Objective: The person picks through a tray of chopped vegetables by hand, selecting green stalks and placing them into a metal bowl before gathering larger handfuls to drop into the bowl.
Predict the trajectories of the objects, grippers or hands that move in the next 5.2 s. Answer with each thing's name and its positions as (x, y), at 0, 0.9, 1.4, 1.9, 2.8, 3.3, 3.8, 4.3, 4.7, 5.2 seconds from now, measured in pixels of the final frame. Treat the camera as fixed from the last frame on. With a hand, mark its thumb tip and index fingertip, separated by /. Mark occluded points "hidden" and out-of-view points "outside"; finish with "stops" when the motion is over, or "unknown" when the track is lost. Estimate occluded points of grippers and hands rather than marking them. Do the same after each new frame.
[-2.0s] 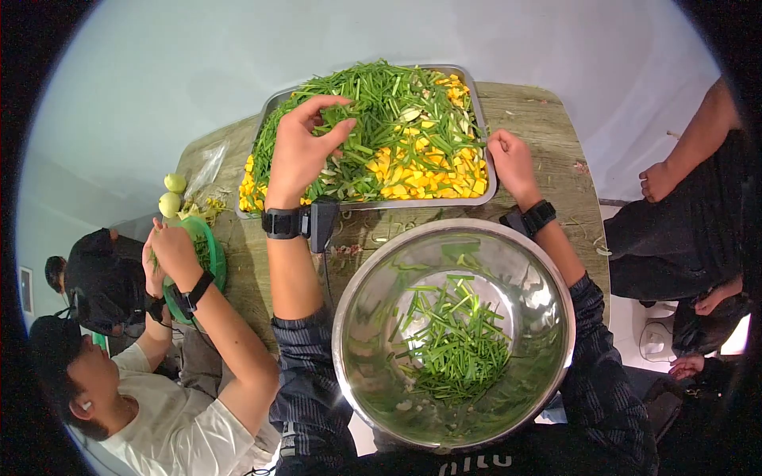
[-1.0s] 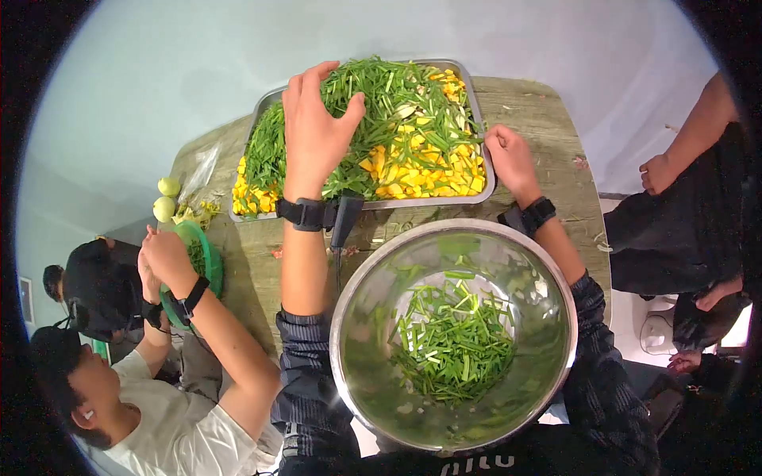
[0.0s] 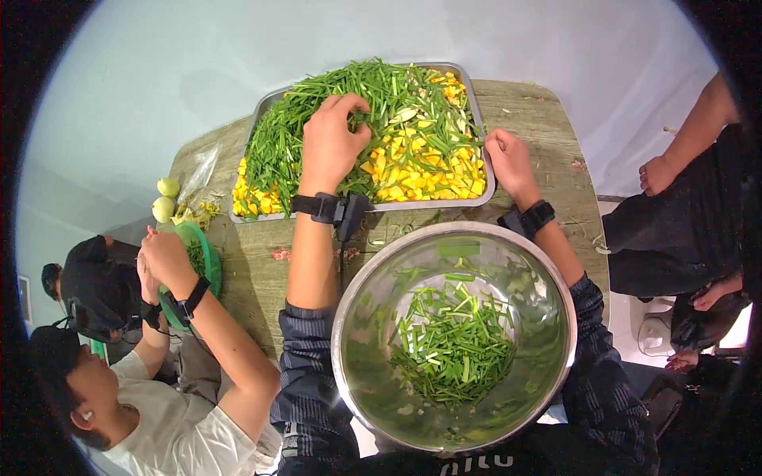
bunch of chopped green stalks: (356, 120) (334, 81) hidden hidden hidden hidden hidden hidden hidden hidden
bunch of chopped green stalks: hidden hidden hidden hidden hidden hidden hidden hidden (326, 118) (323, 103)
bunch of chopped green stalks: hidden hidden hidden hidden hidden hidden hidden hidden (370, 93) (379, 72)
left hand: (361, 125)/(362, 108) (332, 101)/(316, 83) (408, 205)/(419, 170) (360, 131)/(352, 100) (337, 139)/(311, 101) (327, 132)/(314, 99) (341, 121)/(317, 87) (323, 126)/(308, 88) (325, 124)/(317, 111) (318, 98)/(315, 95)
right hand: (488, 141)/(488, 146) (488, 141)/(487, 146) (488, 140)/(487, 145) (488, 140)/(486, 144) (374, 112)/(365, 76) (372, 107)/(370, 88) (366, 114)/(354, 83) (380, 108)/(366, 66) (376, 106)/(373, 83) (372, 74)/(374, 67)

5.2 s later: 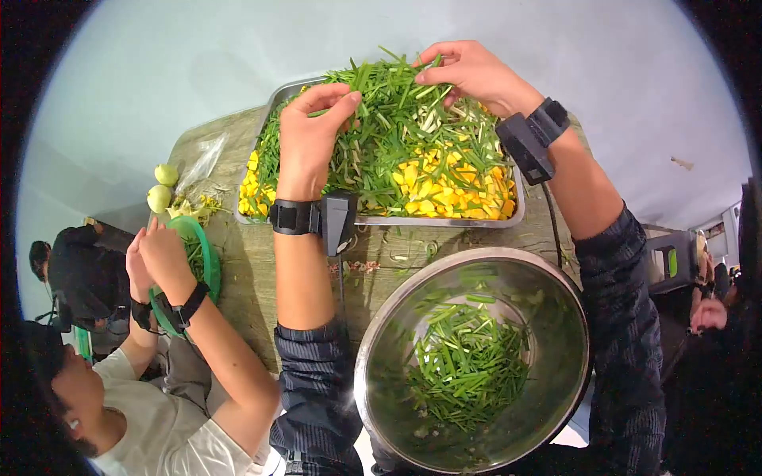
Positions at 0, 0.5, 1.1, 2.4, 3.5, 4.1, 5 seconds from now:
bunch of chopped green stalks: (361, 101) (377, 160) hidden hidden hidden hidden hidden
bunch of chopped green stalks: (423, 76) (519, 121) hidden hidden hidden hidden hidden
left hand: (357, 95)/(352, 91) (420, 170)/(411, 140) (451, 224)/(450, 191) (333, 142)/(337, 136) (354, 108)/(354, 95) (464, 330)/(495, 304) (371, 119)/(375, 99)
right hand: (416, 77)/(416, 70) (520, 128)/(503, 88) (513, 264)/(506, 240) (505, 260)/(502, 245) (413, 100)/(409, 93) (510, 300)/(503, 292) (486, 117)/(484, 108)

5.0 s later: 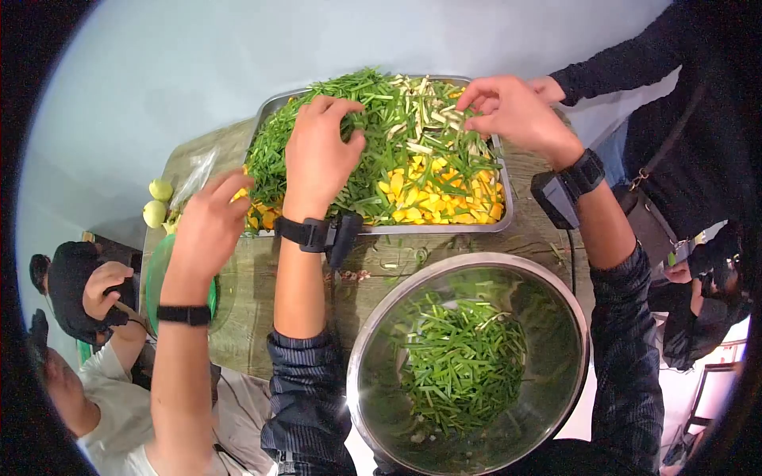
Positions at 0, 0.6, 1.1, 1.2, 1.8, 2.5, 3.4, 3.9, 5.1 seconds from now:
bunch of chopped green stalks: hidden (356, 124) (376, 117) (405, 154) hidden hidden hidden hidden hidden
bunch of chopped green stalks: hidden hidden hidden hidden hidden (310, 123) (371, 153) hidden hidden
left hand: (353, 129)/(357, 110) (357, 125)/(356, 116) (377, 118)/(370, 104) (401, 160)/(400, 128) (335, 137)/(326, 122) (314, 125)/(310, 113) (346, 162)/(352, 132) (356, 171)/(355, 156) (290, 122)/(285, 113)
right hand: (469, 122)/(466, 112) (466, 128)/(460, 123) (524, 158)/(512, 140) (556, 251)/(546, 239) (404, 138)/(392, 120) (385, 111)/(377, 106) (486, 166)/(477, 161) (459, 216)/(450, 207) (390, 109)/(388, 101)

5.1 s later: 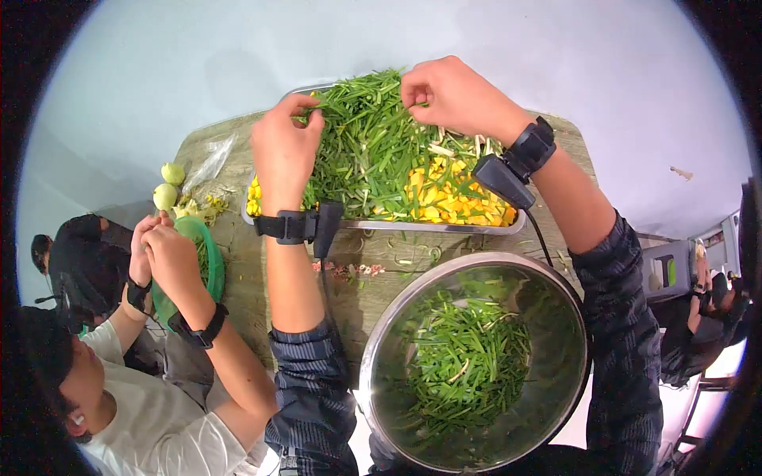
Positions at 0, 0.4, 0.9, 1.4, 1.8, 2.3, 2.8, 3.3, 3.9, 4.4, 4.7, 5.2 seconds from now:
left hand: (318, 114)/(313, 105) (322, 107)/(318, 98) (463, 318)/(493, 294) (385, 159)/(381, 143) (380, 157)/(377, 146) (386, 157)/(379, 150) (383, 132)/(375, 124) (497, 363)/(518, 335) (436, 202)/(437, 194) (403, 174)/(395, 166) (390, 169)/(383, 164) (338, 131)/(332, 125)
right hand: (417, 110)/(415, 102) (432, 109)/(429, 101) (518, 284)/(510, 274) (403, 151)/(397, 139) (406, 149)/(398, 138) (410, 151)/(404, 142) (413, 126)/(407, 118) (559, 341)/(562, 321) (454, 143)/(448, 134) (403, 113)/(387, 98) (407, 109)/(400, 101) (406, 107)/(401, 99)

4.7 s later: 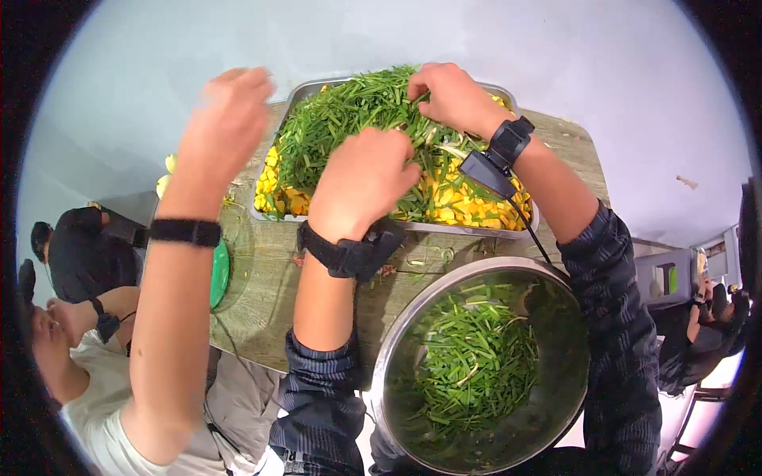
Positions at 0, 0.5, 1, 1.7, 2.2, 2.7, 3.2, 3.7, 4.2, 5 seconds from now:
bunch of chopped green stalks: hidden hidden hidden hidden hidden (365, 129) (362, 114) (398, 123) (550, 377) (544, 404)
bunch of chopped green stalks: hidden hidden hidden hidden hidden (411, 112) (434, 81) (525, 141) (567, 362) (574, 388)
left hand: (407, 169)/(400, 164) (353, 127)/(347, 120) (366, 106)/(357, 99) (434, 173)/(428, 162) (361, 140)/(354, 126) (367, 139)/(359, 119) (367, 116)/(362, 101) (396, 113)/(394, 93) (532, 371)/(554, 368) (568, 428)/(533, 408)
right hand: (424, 107)/(417, 99) (423, 105)/(418, 96) (421, 109)/(416, 97) (421, 107)/(416, 99) (418, 123)/(405, 108) (420, 116)/(408, 108) (432, 85)/(430, 79) (524, 157)/(517, 139) (575, 362)/(577, 350) (612, 403)/(600, 419)

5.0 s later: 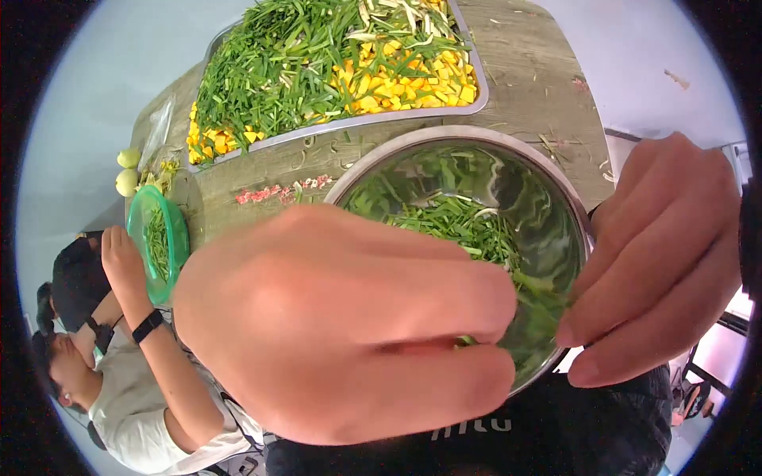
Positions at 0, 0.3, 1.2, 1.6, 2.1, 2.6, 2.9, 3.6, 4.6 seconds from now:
left hand: (498, 409)/(469, 342) (453, 465)/(469, 362) (285, 251)/(328, 229) (192, 203)/(215, 145) (217, 134)/(230, 113) (285, 105)/(275, 123) (217, 42)/(215, 43) (280, 71)/(274, 85) (239, 56)/(234, 52)
right hand: (613, 344)/(592, 369) (597, 370)/(584, 378) (410, 289)/(413, 275) (418, 303)/(423, 284) (377, 61)/(394, 57) (324, 10)/outside (291, 41)/(270, 17) (303, 3)/outside (277, 9)/(269, 3)

